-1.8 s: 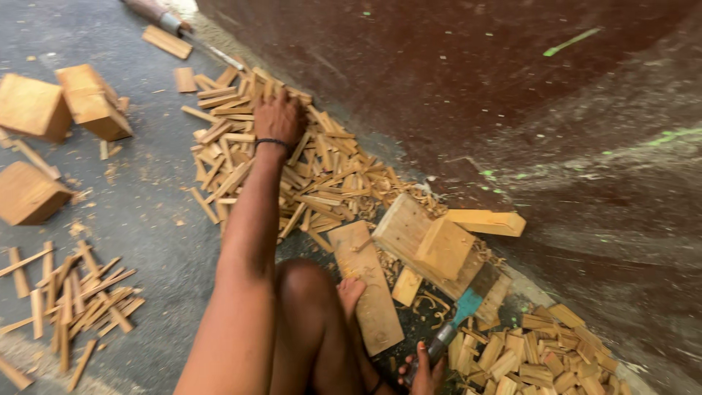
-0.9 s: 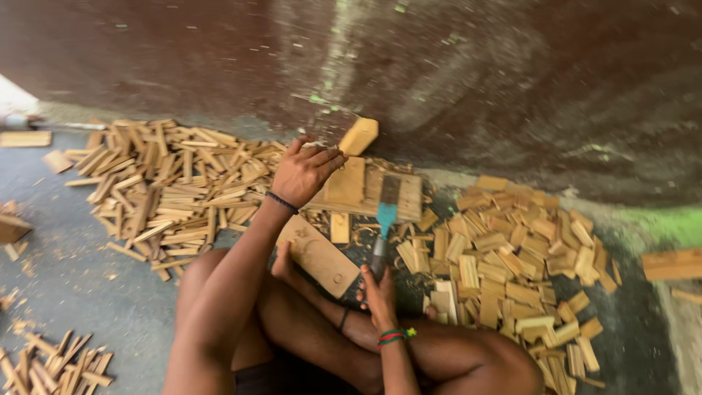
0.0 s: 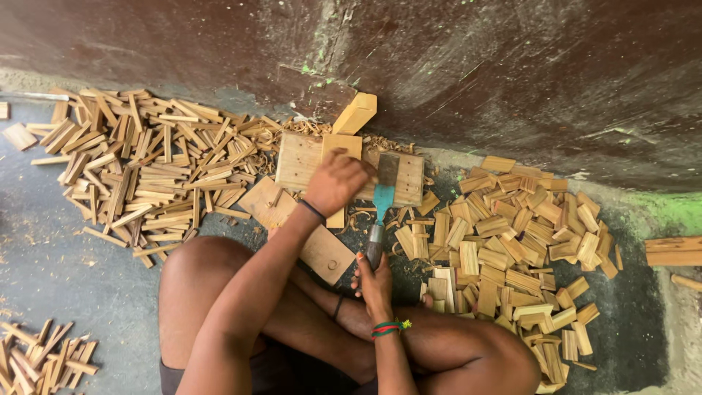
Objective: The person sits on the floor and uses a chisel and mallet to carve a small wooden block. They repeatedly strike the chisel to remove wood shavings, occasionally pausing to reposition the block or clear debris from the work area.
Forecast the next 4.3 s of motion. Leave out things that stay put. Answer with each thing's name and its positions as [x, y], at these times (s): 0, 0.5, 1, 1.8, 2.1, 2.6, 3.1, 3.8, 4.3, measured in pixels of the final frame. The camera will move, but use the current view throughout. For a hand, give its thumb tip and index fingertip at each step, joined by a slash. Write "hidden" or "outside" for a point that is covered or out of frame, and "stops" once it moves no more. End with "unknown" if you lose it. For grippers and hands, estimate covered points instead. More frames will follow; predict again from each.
wide chisel with teal blade and dark handle: [378, 223] [378, 228] [382, 228] [379, 228] [380, 227] [381, 234] [379, 228] [394, 230] [395, 240]
small thin wooden strip: hidden hidden [325, 140] hidden hidden [346, 146] [344, 145] [348, 149] hidden
left hand: [371, 180]/[374, 173] [354, 164]/[338, 162] [340, 145]/[325, 146] [364, 196]/[352, 191] [369, 190]/[356, 187] [358, 151]/[341, 156] [355, 158]/[340, 141] [352, 166]/[343, 137] [384, 187]/[368, 136]
right hand: [357, 251]/[364, 254] [356, 257]/[363, 257] [361, 259]/[368, 261] [359, 260]/[366, 260] [360, 259]/[365, 259] [361, 265]/[368, 265] [359, 259]/[366, 260] [383, 269]/[406, 249] [387, 284]/[407, 258]

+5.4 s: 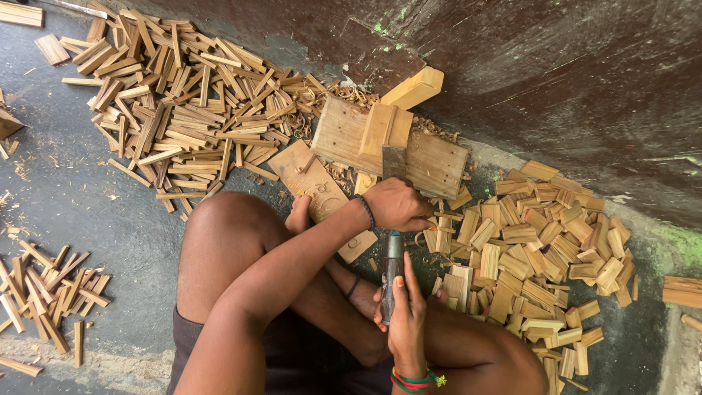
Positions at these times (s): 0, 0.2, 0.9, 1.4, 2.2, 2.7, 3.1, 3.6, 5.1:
wide chisel with teal blade and dark handle: [395, 232] [394, 231] [392, 229] [386, 223] [391, 190] [420, 190] [445, 230] [426, 232] [389, 213]
left hand: [431, 227]/[414, 216] [431, 225]/[415, 215] [430, 219]/[411, 210] [425, 219]/[407, 207] [431, 185]/[416, 174] [414, 156]/[403, 149] [395, 149]/[389, 114] [394, 154]/[392, 127] [428, 196]/[409, 189]
right hand: [399, 277]/[407, 253] [399, 276]/[406, 252] [390, 278]/[402, 253] [374, 271]/[394, 246] [375, 230]/[396, 208] [416, 228]/[423, 208] [434, 266]/[448, 250] [418, 268]/[430, 251] [384, 256]/[397, 232]

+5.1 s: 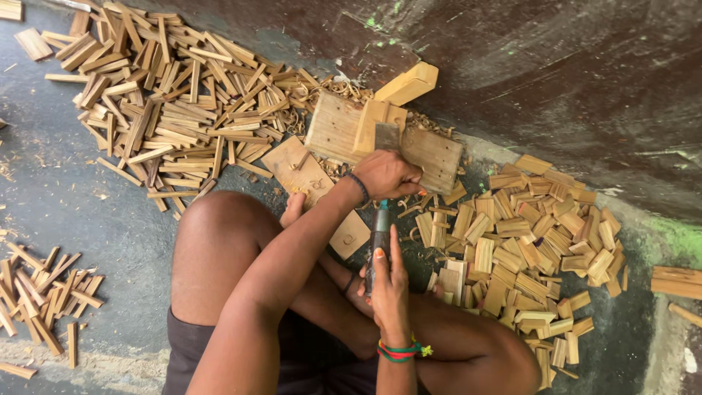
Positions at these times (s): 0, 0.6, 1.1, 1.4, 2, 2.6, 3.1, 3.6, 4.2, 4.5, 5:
wide chisel with teal blade and dark handle: [384, 207] [389, 203] [382, 166] [390, 168] [407, 209] [405, 220] [408, 226] [397, 225] [394, 222] [389, 222] [386, 219]
left hand: [423, 190]/[403, 183] [427, 191]/[407, 182] [424, 162]/[411, 153] [409, 155]/[399, 148] [387, 142]/[387, 121] [388, 140]/[395, 116] [403, 155]/[400, 101] [434, 223]/[415, 213] [431, 215]/[408, 207] [426, 214]/[408, 205] [424, 212]/[402, 202]
right hand: [379, 250]/[392, 226] [381, 248]/[398, 224] [365, 206]/[386, 185] [383, 209]/[396, 191] [400, 244]/[412, 229] [395, 254]/[399, 242] [397, 268]/[417, 246] [398, 272]/[407, 246] [397, 267]/[404, 242] [380, 268]/[397, 241] [372, 264]/[395, 239]

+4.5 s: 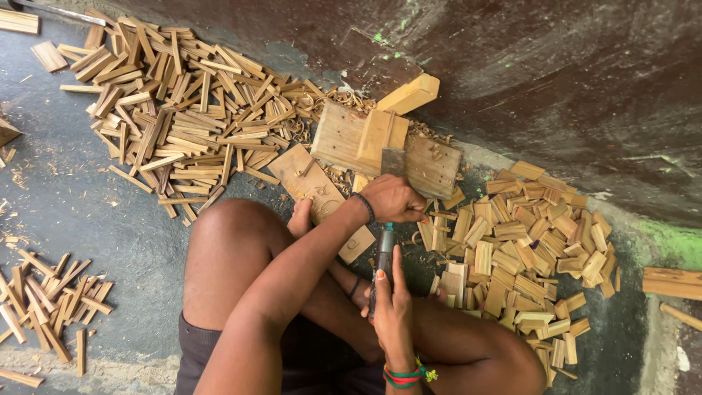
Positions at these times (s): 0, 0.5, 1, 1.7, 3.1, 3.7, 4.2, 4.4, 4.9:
wide chisel with teal blade and dark handle: [388, 228] [385, 226] [389, 196] [414, 220] [394, 251] [387, 258] [392, 255] [389, 247] [391, 225]
small thin wooden strip: [389, 131] [389, 131] [389, 131] [389, 131] [389, 131] [377, 117] [379, 120] [377, 121] [382, 125]
left hand: [424, 221]/[406, 212] [422, 218]/[400, 209] [425, 190]/[411, 186] [462, 215]/[442, 209] [406, 177]/[405, 166] [375, 145]/[375, 127] [374, 145]/[375, 131] [373, 149]/[376, 115] [413, 203]/[405, 173]
right hand: [380, 274]/[396, 248] [373, 270]/[393, 245] [376, 236]/[397, 215] [411, 257]/[421, 235] [391, 303]/[401, 278] [381, 301]/[395, 279] [387, 298]/[399, 276] [382, 292]/[395, 268] [387, 268]/[399, 245]

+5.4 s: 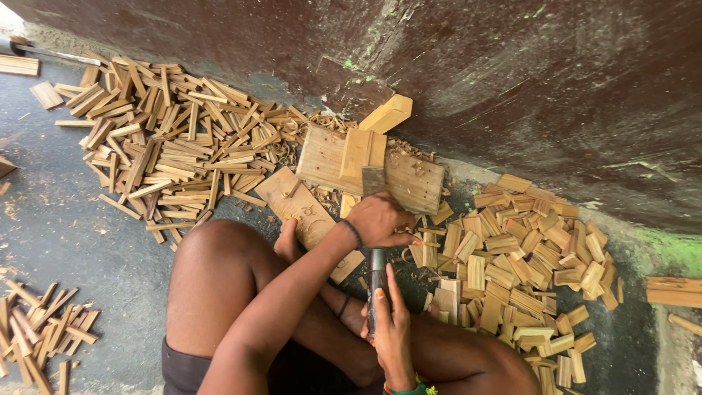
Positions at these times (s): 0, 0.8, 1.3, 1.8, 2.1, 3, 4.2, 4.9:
wide chisel with teal blade and dark handle: [377, 247] [376, 234] [375, 229] [374, 211] [385, 211] [388, 238] [384, 248] [375, 244]
left hand: [417, 244]/[407, 226] [411, 230]/[396, 221] [412, 228]/[396, 216] [413, 202]/[399, 197] [397, 201]/[394, 191] [377, 175]/[375, 160] [426, 250]/[416, 232] [415, 235]/[393, 231]
right hand: [378, 291]/[388, 265] [367, 275]/[386, 250] [365, 272]/[386, 246] [366, 248]/[383, 226] [379, 250]/[390, 230] [382, 274]/[398, 256] [389, 293]/[395, 267] [373, 289]/[388, 263]

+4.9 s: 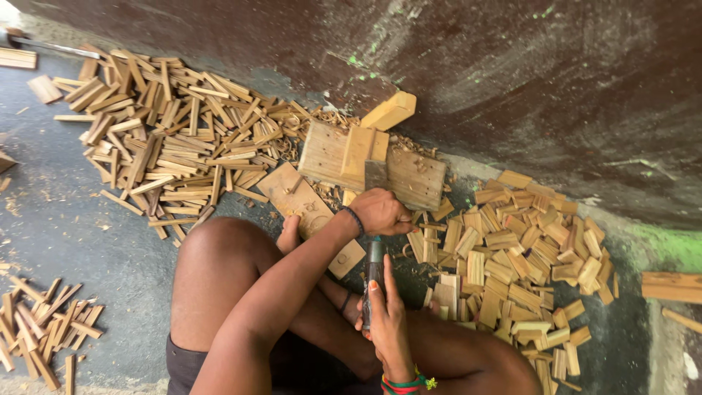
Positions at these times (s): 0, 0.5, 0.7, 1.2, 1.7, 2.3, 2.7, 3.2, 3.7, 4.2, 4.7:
wide chisel with teal blade and dark handle: [375, 238] [371, 227] [371, 226] [374, 195] [395, 218] [383, 219] [388, 213] [372, 200] [413, 214] [396, 236] [400, 235]
left hand: [414, 230]/[393, 225] [409, 223]/[389, 215] [411, 222]/[389, 213] [423, 191]/[407, 179] [440, 215]/[422, 207] [420, 207]/[400, 203] [426, 203]/[400, 196] [412, 190]/[405, 188] [384, 170]/[380, 151] [373, 169]/[372, 151] [372, 169]/[374, 133]
right hand: [373, 283]/[387, 257] [362, 272]/[379, 248] [360, 269]/[379, 245] [362, 233]/[381, 212] [393, 255]/[404, 233] [379, 257]/[393, 233] [384, 252]/[398, 229] [361, 235]/[380, 214] [405, 248]/[416, 232] [391, 273]/[404, 255] [394, 275]/[408, 256]

